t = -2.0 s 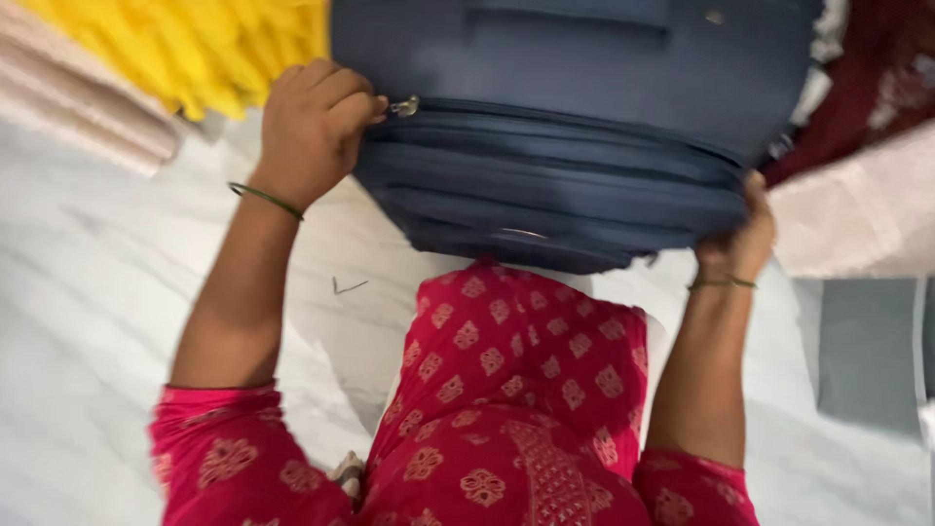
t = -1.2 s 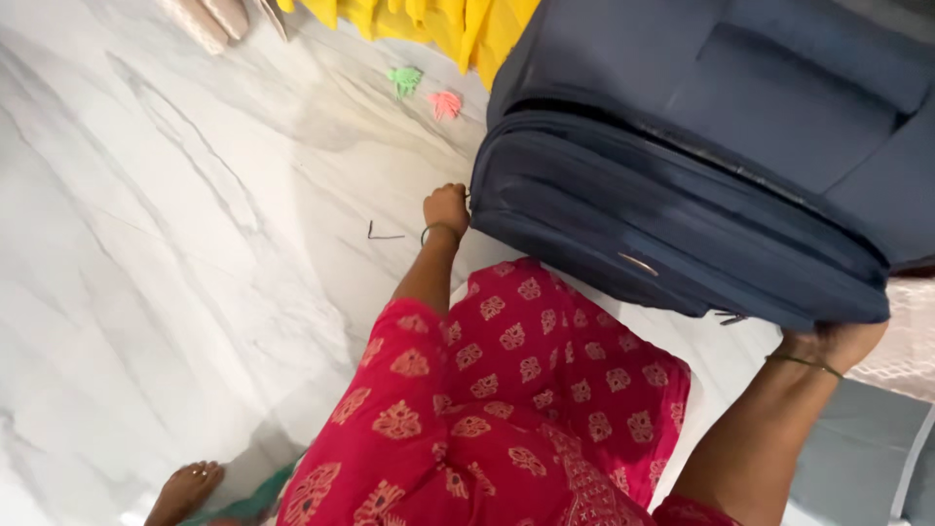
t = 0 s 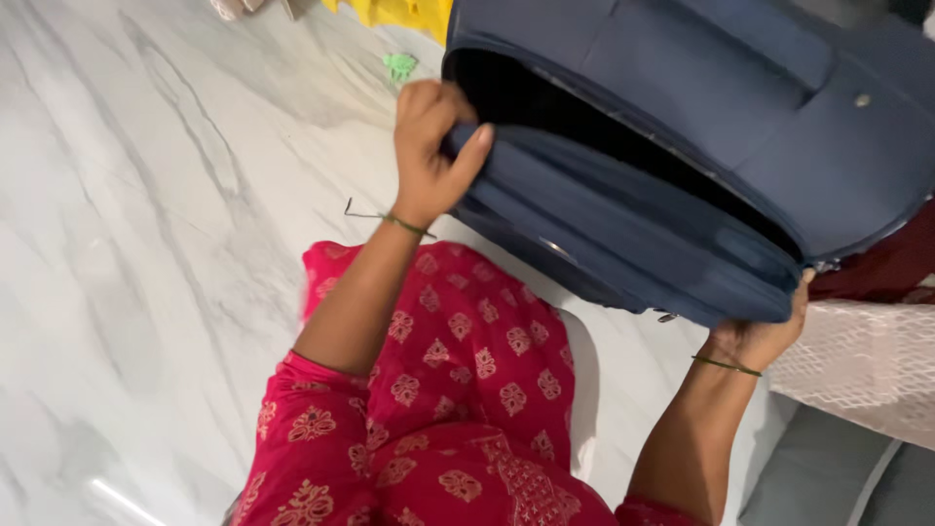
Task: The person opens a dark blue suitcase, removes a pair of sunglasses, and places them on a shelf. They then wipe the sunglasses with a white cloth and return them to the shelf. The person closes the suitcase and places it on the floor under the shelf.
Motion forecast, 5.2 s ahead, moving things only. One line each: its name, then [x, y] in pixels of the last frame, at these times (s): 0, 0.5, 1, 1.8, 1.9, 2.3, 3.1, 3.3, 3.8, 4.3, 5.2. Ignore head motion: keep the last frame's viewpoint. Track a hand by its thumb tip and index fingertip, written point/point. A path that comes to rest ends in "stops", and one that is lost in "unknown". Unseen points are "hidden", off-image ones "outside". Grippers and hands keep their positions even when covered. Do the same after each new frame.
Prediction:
dark blue suitcase: [679, 146] [678, 159] [635, 121] [649, 117] [653, 114] [681, 120] [687, 122] [694, 115] [699, 132] [707, 132] [708, 141]
left hand: [492, 132]/[473, 122] [469, 242]/[451, 220] [548, 121]/[513, 45] [460, 161]/[460, 176] [460, 162]/[458, 184] [459, 165]/[455, 188] [469, 87]/[467, 113] [470, 92]/[480, 96] [474, 98]/[467, 110] [486, 129]/[474, 101] [486, 136]/[481, 125]

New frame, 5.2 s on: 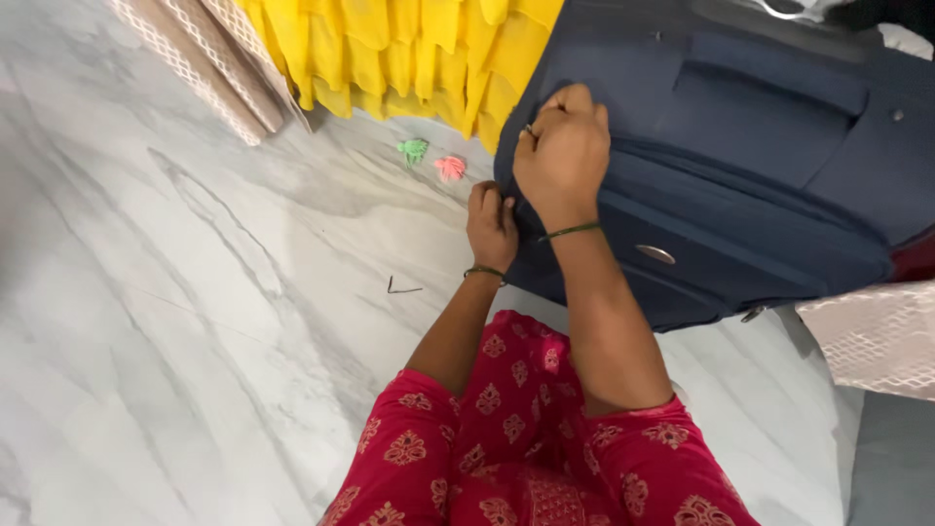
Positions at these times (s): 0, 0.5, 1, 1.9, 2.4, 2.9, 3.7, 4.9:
dark blue suitcase: [713, 169] [741, 157] [729, 153] [745, 150] [738, 151] [743, 148] [705, 172] [713, 158]
left hand: [510, 197]/[504, 189] [544, 155]/[526, 144] [503, 155]/[517, 151] [523, 172]/[523, 155] [524, 174]/[519, 160] [513, 172]/[516, 158] [509, 187]/[507, 184] [498, 223]/[504, 233]
right hand: [526, 133]/[534, 136] [510, 144]/[523, 132] [523, 137]/[534, 132] [501, 167]/[506, 157] [510, 155]/[513, 156] [523, 140]/[531, 145] [539, 154]/[554, 153] [616, 163]/[630, 163]

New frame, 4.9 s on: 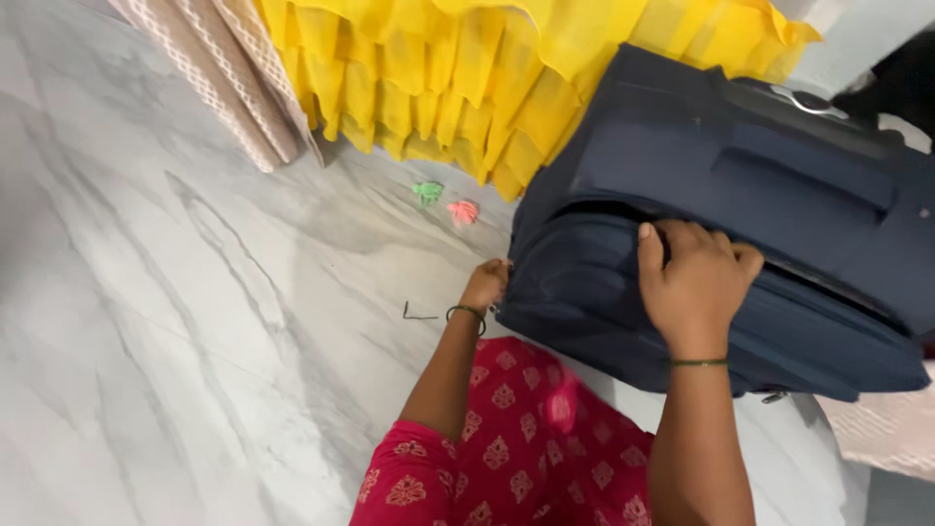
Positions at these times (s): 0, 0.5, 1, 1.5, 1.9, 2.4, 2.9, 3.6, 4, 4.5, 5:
dark blue suitcase: [726, 231] [728, 237] [746, 244] [759, 261] [767, 266] [754, 261] [777, 255] [772, 265] [765, 277] [755, 273] [742, 264]
left hand: [506, 263]/[510, 274] [520, 209]/[519, 230] [584, 173]/[561, 200] [575, 190]/[562, 212] [570, 204]/[564, 213] [561, 203]/[557, 205] [572, 197]/[569, 193] [587, 203]/[588, 192] [597, 213]/[608, 199] [730, 283]/[754, 228] [731, 280]/[757, 228]
right hand: [644, 230]/[656, 230] [647, 217]/[642, 201] [640, 223]/[641, 202] [581, 227]/[615, 202] [583, 220]/[588, 206] [593, 191]/[604, 192] [610, 199]/[623, 206] [668, 191]/[675, 205] [771, 258]/[781, 266] [782, 284]/[792, 293] [860, 361]/[862, 382]

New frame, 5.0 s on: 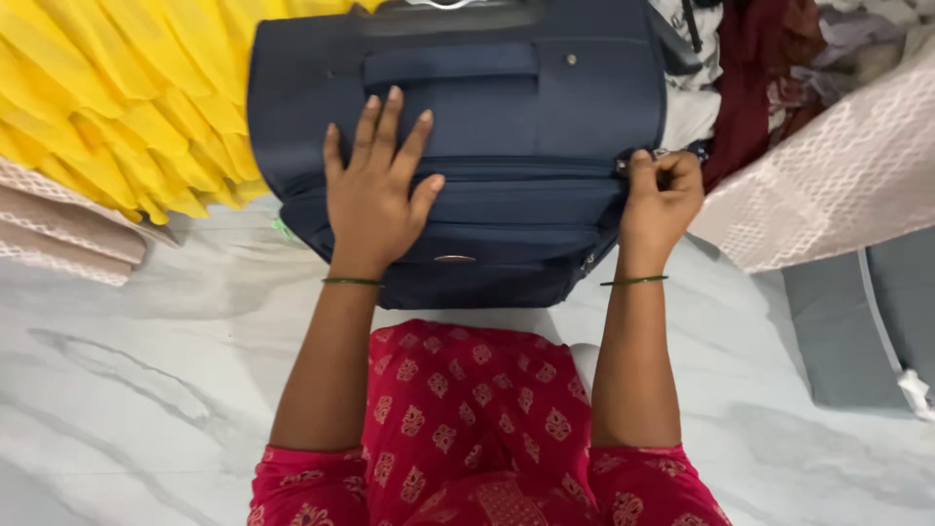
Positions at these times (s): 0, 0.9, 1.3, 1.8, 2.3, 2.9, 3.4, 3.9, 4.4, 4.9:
dark blue suitcase: [457, 149] [459, 155] [459, 158] [471, 157] [435, 161] [430, 170] [461, 152] [462, 154] [470, 150] [465, 156]
left hand: [443, 174]/[427, 114] [474, 196]/[448, 118] [467, 185]/[449, 118] [439, 197]/[440, 168] [442, 225]/[452, 215] [329, 244]/[316, 249] [325, 256]/[325, 266] [318, 250]/[323, 259] [316, 253]/[324, 256] [312, 258]/[317, 262]
right hand: [636, 154]/[647, 172] [580, 262]/[592, 264] [609, 240]/[598, 256] [453, 213]/[475, 219] [425, 247]/[449, 236] [431, 261]/[475, 246] [445, 311]/[476, 299] [468, 304]/[484, 282] [512, 248]/[505, 215] [504, 256]/[503, 213]

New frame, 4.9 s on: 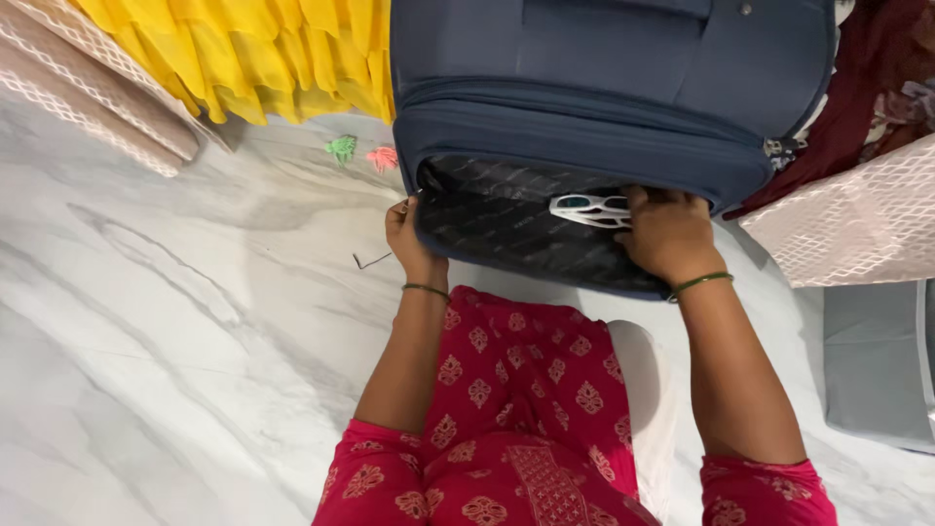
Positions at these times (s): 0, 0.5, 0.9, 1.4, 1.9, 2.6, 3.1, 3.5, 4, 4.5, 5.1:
dark blue suitcase: [606, 124] [625, 125] [625, 118] [607, 119] [619, 109] [620, 104] [631, 108] [631, 109] [626, 106] [602, 103] [566, 102]
white sunglasses with blue-green lenses: [593, 209] [596, 213] [594, 211] [554, 225] [583, 240] [423, 187] [429, 179] [500, 136] [777, 157] [834, 183] [831, 199]
white sunglasses with red lenses: hidden hidden hidden [560, 202] [600, 208] [440, 158] [448, 151] [536, 120] [675, 155] [795, 185] [765, 203]
left hand: [411, 197]/[414, 202] [416, 190]/[418, 202] [421, 181]/[419, 192] [432, 171]/[426, 180] [433, 171]/[427, 178] [405, 154]/[428, 153] [445, 176]/[436, 146] [462, 166]/[450, 150] [456, 167]/[445, 153] [448, 159]/[437, 147] [681, 209]/[684, 173]
right hand: [620, 233]/[630, 190] [629, 232]/[623, 191] [600, 238]/[610, 193] [559, 246]/[573, 202] [591, 251]/[604, 208] [450, 172]/[451, 152] [443, 161]/[455, 141] [510, 152]/[532, 125] [728, 176]/[782, 165] [743, 185]/[781, 177] [771, 216]/[774, 192]

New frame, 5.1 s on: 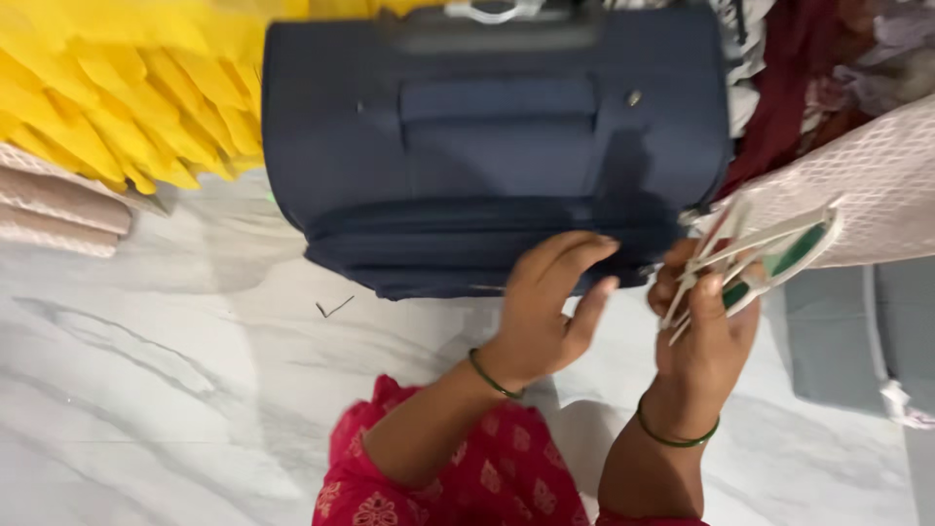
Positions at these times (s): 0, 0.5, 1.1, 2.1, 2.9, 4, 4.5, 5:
white sunglasses with blue-green lenses: [771, 263] outside hidden hidden hidden hidden hidden hidden
white sunglasses with red lenses: [706, 260] [768, 221] hidden hidden hidden hidden hidden hidden
left hand: [613, 280]/[610, 242] [795, 187]/[809, 155] unknown
right hand: [712, 278]/[715, 244] [871, 238]/[782, 188] unknown

